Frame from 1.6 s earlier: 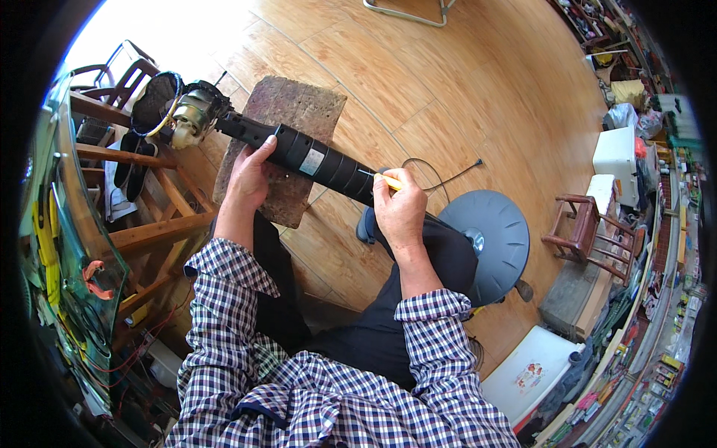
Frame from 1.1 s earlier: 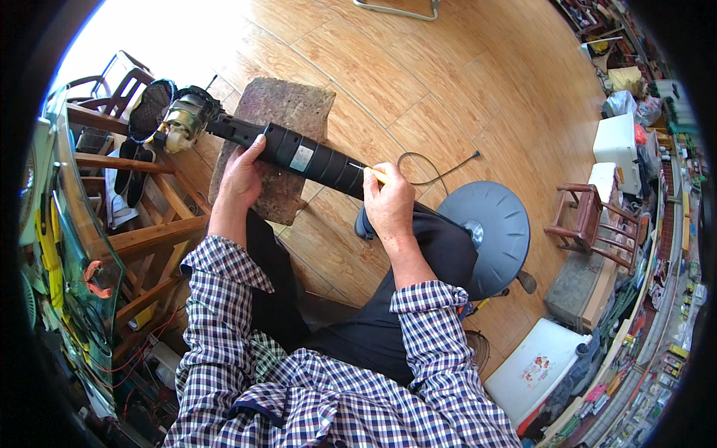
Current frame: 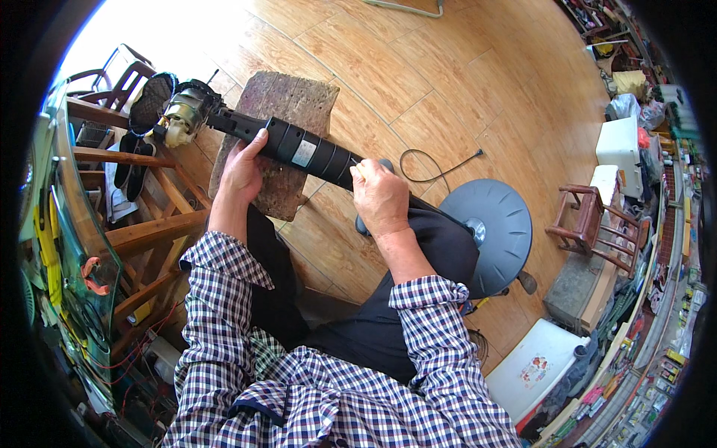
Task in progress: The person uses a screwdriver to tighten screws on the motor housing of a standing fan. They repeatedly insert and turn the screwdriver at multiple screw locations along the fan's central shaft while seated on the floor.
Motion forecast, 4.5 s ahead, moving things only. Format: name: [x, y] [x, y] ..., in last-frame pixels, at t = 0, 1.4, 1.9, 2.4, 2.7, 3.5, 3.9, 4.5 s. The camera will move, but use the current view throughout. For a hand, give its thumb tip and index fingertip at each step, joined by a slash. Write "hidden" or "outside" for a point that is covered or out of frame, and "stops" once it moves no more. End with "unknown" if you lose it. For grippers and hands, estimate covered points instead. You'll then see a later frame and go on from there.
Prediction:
yellow-handled screwdriver: [365, 167] [392, 186] stops
right hand: [354, 167]/[363, 170] [389, 185]/[392, 182] [389, 186]/[393, 183] stops

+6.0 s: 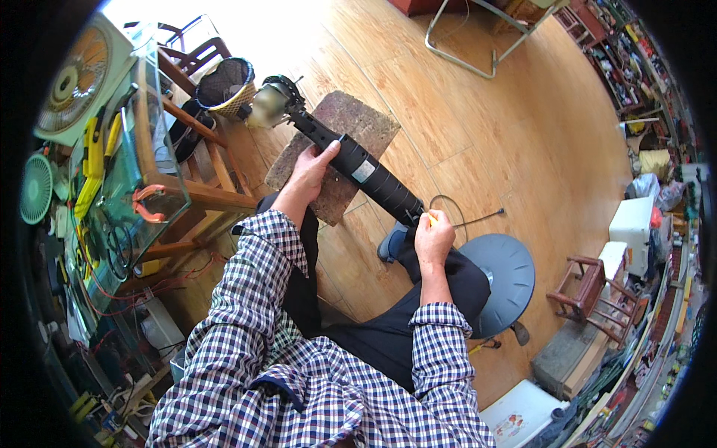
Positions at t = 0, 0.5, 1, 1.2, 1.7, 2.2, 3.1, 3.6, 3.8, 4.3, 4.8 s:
black standing fan with round base: [392, 196] [392, 192] [392, 193] [402, 192] [399, 195] [396, 196] [394, 200] [453, 192] [465, 191] [499, 165] [485, 125]
yellow-handled screwdriver: [431, 221] [376, 249] [212, 213] [142, 195] [110, 185] stops
worn low wooden stool: [333, 156] [333, 156] [333, 156] [333, 156] [333, 156] [333, 156] [333, 156] [346, 158] [348, 161] [344, 160] [292, 124]
left hand: [337, 141]/[335, 142] [363, 218]/[381, 229] [247, 208]/[244, 188] [149, 195]/[142, 179] [178, 227]/[179, 205] [325, 211]/[325, 202] [318, 173]/[317, 165] [312, 166]/[299, 153] [312, 165]/[293, 154] [308, 158]/[299, 163] [269, 149]/[260, 149]
right hand: [428, 214]/[431, 214] [367, 244]/[370, 229] [393, 222]/[402, 202] [396, 221]/[402, 204] [405, 215]/[419, 190] [406, 210]/[415, 195] [405, 214]/[413, 194] [445, 214]/[469, 190] [454, 208]/[478, 186] [476, 176]/[503, 158] [458, 127]/[492, 113]

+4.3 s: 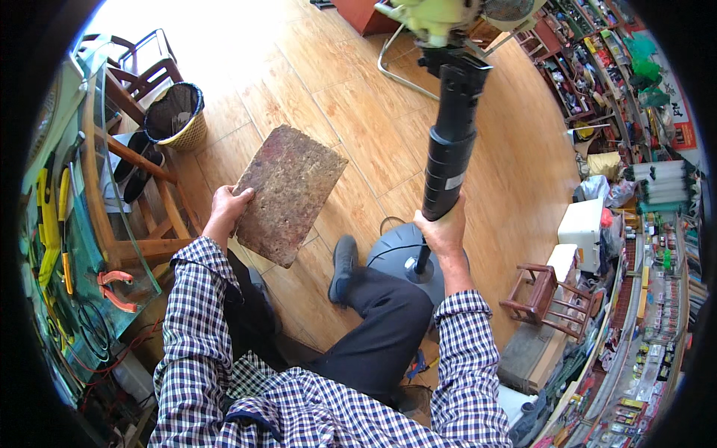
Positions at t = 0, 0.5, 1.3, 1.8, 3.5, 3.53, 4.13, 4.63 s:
black standing fan with round base: [441, 199] [429, 163] [399, 163] [399, 166] [472, 190] [473, 191] [493, 211] [501, 223]
worn low wooden stool: [287, 194] [233, 156] [236, 159] [237, 157] stops
left hand: [251, 191]/[242, 194] [212, 180]/[203, 179] [212, 184]/[202, 182] [211, 183]/[199, 183] [235, 164]/[219, 151] [234, 164]/[218, 152] [215, 158]/[200, 146] [206, 156]/[191, 145]
right hand: [419, 211]/[446, 190] [401, 165]/[437, 149] [366, 173]/[396, 152] [365, 171]/[400, 161] [458, 172]/[473, 178] [459, 173]/[474, 180] [483, 191]/[492, 199] [494, 201]/[500, 209]

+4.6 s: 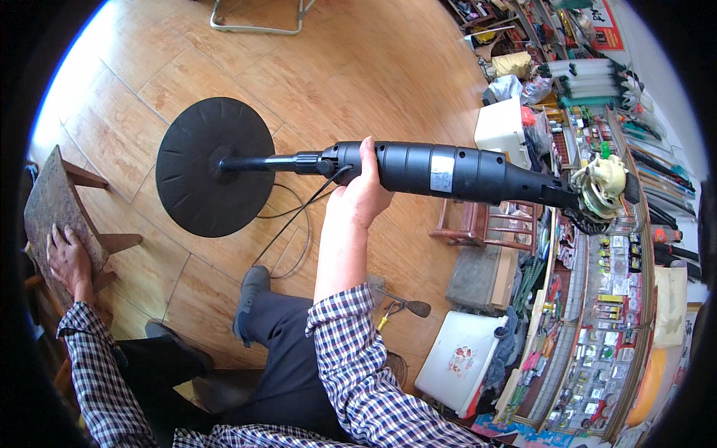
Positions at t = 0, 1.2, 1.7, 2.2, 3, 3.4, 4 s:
right hand: [371, 139]/[385, 145] [375, 145]/[385, 152] [373, 146]/[383, 153] [369, 147]/[380, 154] stops

